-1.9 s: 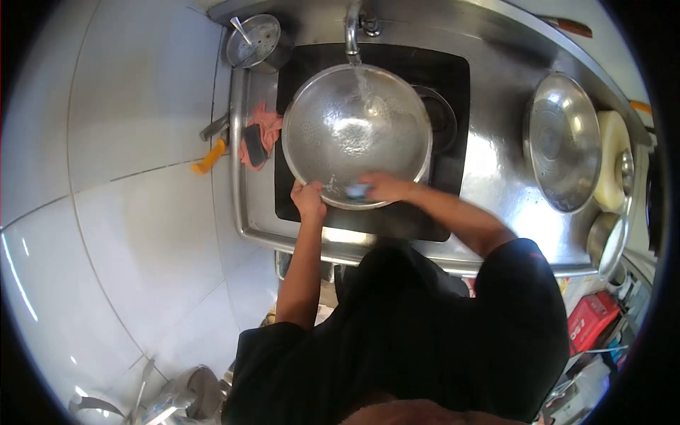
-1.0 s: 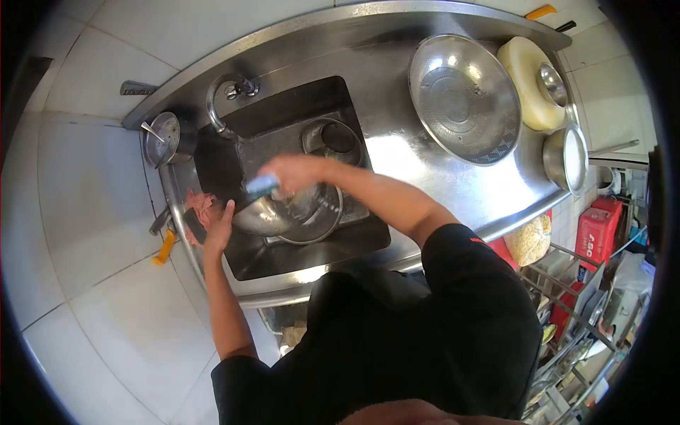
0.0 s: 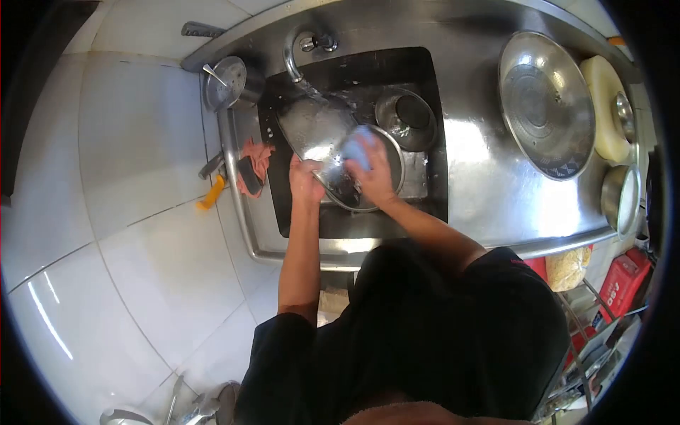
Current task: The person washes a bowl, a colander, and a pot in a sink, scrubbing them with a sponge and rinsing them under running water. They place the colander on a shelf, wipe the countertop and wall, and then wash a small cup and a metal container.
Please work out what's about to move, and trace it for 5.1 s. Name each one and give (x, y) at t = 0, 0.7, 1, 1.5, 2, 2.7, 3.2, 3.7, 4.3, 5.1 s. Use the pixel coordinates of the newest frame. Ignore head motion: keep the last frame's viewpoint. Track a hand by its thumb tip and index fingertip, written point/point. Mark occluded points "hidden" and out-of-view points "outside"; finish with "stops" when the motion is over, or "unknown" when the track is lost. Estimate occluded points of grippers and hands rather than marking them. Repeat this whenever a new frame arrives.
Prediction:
large steel colander: (322, 147) (320, 151) (329, 167) (341, 129) (354, 143) (388, 134) (565, 101) (553, 107) stops
blue sponge: (359, 148) (387, 133) (316, 104) (465, 178) (485, 188) (485, 188) (485, 188) (485, 188) (469, 176) (356, 203)
medium steel colander: (372, 173) (372, 173) (372, 173) (372, 173) (372, 173) (372, 173) (355, 176) (361, 167) (294, 173) (319, 182)
left hand: (320, 166)/(315, 139) (279, 170)/(290, 159) (303, 170)/(306, 164) (322, 132)/(319, 124) (390, 202)/(395, 194) (365, 159)/(370, 157) (372, 190)/(368, 192) (345, 194)/(341, 195) (304, 167)/(305, 139) (297, 216)/(287, 201)
right hand: (353, 152)/(362, 132) (390, 134)/(379, 137) (316, 121)/(326, 99) (461, 198)/(472, 179) (402, 166)/(398, 166) (463, 200)/(470, 162) (577, 184)/(577, 177) (573, 195)/(564, 197) (462, 186)/(480, 170) (354, 206)/(342, 201)

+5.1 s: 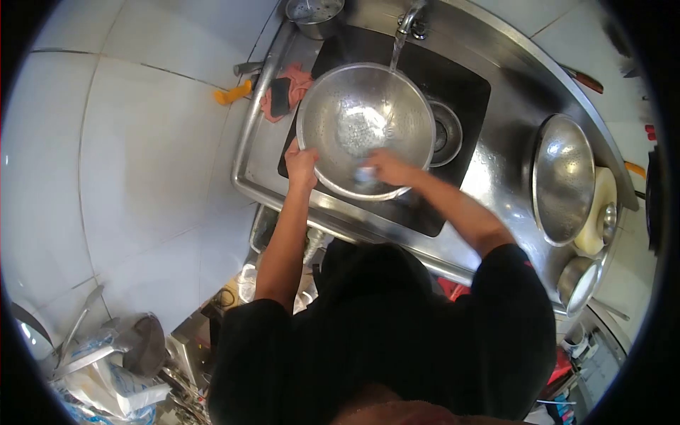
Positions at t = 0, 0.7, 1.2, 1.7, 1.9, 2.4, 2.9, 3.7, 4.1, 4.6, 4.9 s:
blue sponge: (367, 174) (387, 85) (374, 100) (426, 127) (405, 80) (431, 105) (446, 110) (424, 109) (415, 109) (401, 68) (490, 171)
medium steel colander: (365, 131) (401, 132) (408, 127) (382, 110) (399, 134) (386, 121) (407, 103) (422, 93) (414, 73) (418, 99) (416, 89)
left hand: (321, 153)/(320, 134) (345, 160)/(343, 143) (351, 152)/(351, 138) (327, 143)/(328, 130) (336, 158)/(339, 138) (330, 149)/(333, 132) (360, 148)/(340, 126) (378, 108)/(386, 92) (365, 57)/(378, 59) (384, 87)/(384, 81) (404, 132)/(402, 128)
right hand: (371, 173)/(361, 164) (386, 96)/(385, 83) (380, 107)/(379, 95) (422, 134)/(427, 120) (410, 90)/(406, 68) (425, 113)/(435, 102) (437, 112)/(441, 105) (427, 105)/(418, 104) (409, 112)/(425, 102) (399, 77)/(412, 65) (482, 175)/(501, 166)

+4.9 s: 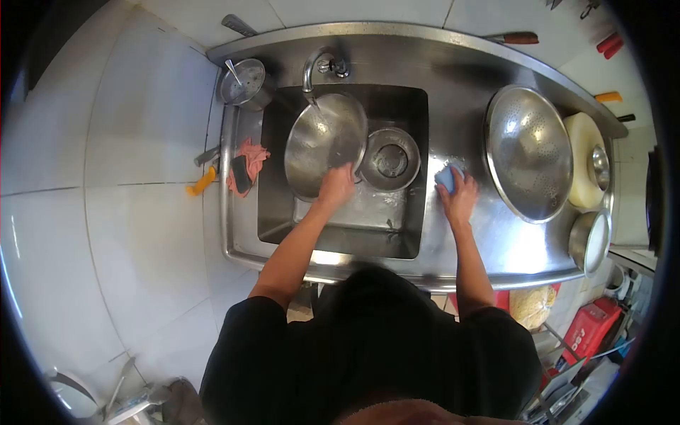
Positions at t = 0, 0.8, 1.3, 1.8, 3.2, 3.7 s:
blue sponge: (447, 178) (468, 197) (468, 197) hidden hidden hidden
medium steel colander: (326, 146) (361, 114) (386, 178) (442, 219) (499, 275) (498, 265)
left hand: (350, 175)/(349, 171) (309, 228)/(310, 211) unknown
right hand: (439, 186)/(455, 170) (399, 159)/(402, 147) (433, 215)/(447, 184) (480, 259)/(504, 246) (507, 342)/(517, 340) (508, 336)/(517, 335)

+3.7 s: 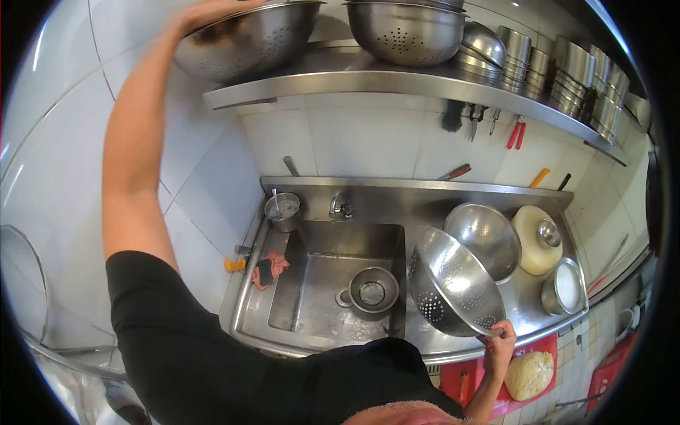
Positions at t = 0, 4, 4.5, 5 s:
large steel colander: (484, 239) hidden hidden (459, 232)
stack of wide steel bowls and colanders: (250, 38) hidden hidden (212, 60)

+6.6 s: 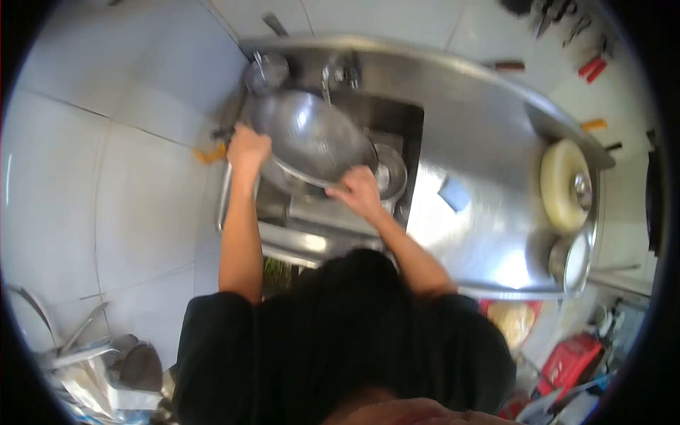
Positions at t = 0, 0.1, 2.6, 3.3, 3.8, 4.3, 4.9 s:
blue sponge: (455, 193) (455, 193) (455, 193) (448, 199) (449, 190) (324, 136) (334, 130)
small steel strainer bowl: (387, 172) (387, 172) (387, 172) (377, 174) (340, 114) (345, 125) (360, 134)
right hand: (330, 190)/(342, 187) (334, 188)/(355, 186) (513, 74)/(509, 60) (436, 202)/(457, 197) (439, 187)/(454, 189) (331, 146)/(333, 134) (339, 139)/(341, 132)

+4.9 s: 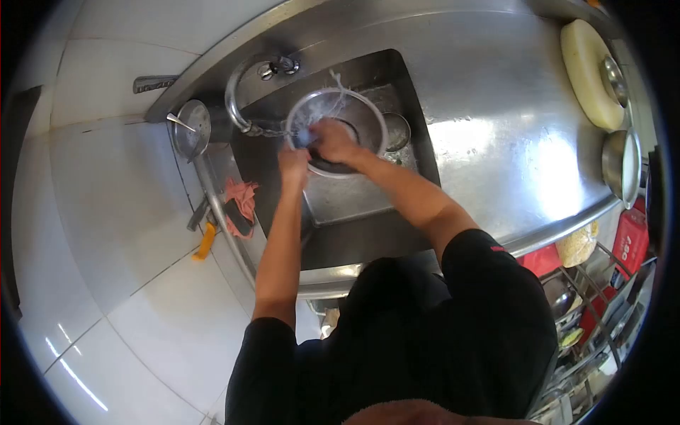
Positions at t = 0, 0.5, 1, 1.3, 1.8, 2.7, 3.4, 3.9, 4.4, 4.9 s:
blue sponge: (305, 137) (322, 75) (297, 104) (386, 166) (452, 187) (444, 177) (408, 151) (344, 2) (459, 6) (311, 31)
small steel strainer bowl: (337, 132) (324, 140) (304, 150) (319, 134) (479, 109) (494, 113) stops
steel cup: (395, 132) (395, 132) (395, 132) (395, 132) (395, 132) (389, 129) (306, 143) (316, 214) (315, 217) (322, 195)
left hand: (299, 154)/(298, 142) (290, 132)/(297, 131) (272, 130)/(283, 127) (285, 119)/(289, 120) (471, 160)/(477, 153) (397, 142)/(385, 140) (283, 148)/(290, 149) (300, 223)/(307, 225) (304, 233)/(310, 234) (313, 213)/(314, 204)
right hand: (316, 150)/(314, 137) (314, 109)/(315, 84) (304, 123)/(307, 106) (386, 183)/(390, 161) (440, 194)/(447, 174) (437, 194)/(444, 172) (408, 163)/(406, 148) (336, 9)/(355, 2) (457, 1)/(464, 0) (306, 29)/(323, 21)

